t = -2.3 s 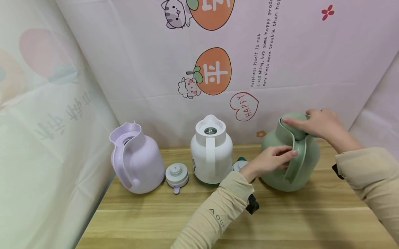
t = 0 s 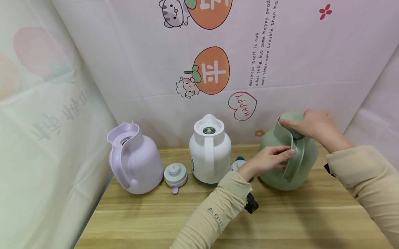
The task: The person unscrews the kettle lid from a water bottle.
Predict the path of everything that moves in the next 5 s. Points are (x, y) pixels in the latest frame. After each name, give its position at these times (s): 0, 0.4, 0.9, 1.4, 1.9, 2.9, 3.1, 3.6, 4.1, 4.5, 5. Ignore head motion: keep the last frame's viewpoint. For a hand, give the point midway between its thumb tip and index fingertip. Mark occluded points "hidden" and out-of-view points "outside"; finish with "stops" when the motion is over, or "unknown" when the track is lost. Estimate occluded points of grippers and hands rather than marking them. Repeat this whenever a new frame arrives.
right hand: (299, 120) (298, 116) (299, 118) (300, 113) (298, 117) (303, 118) (303, 117) (308, 117) (303, 115) (302, 118) (300, 116)

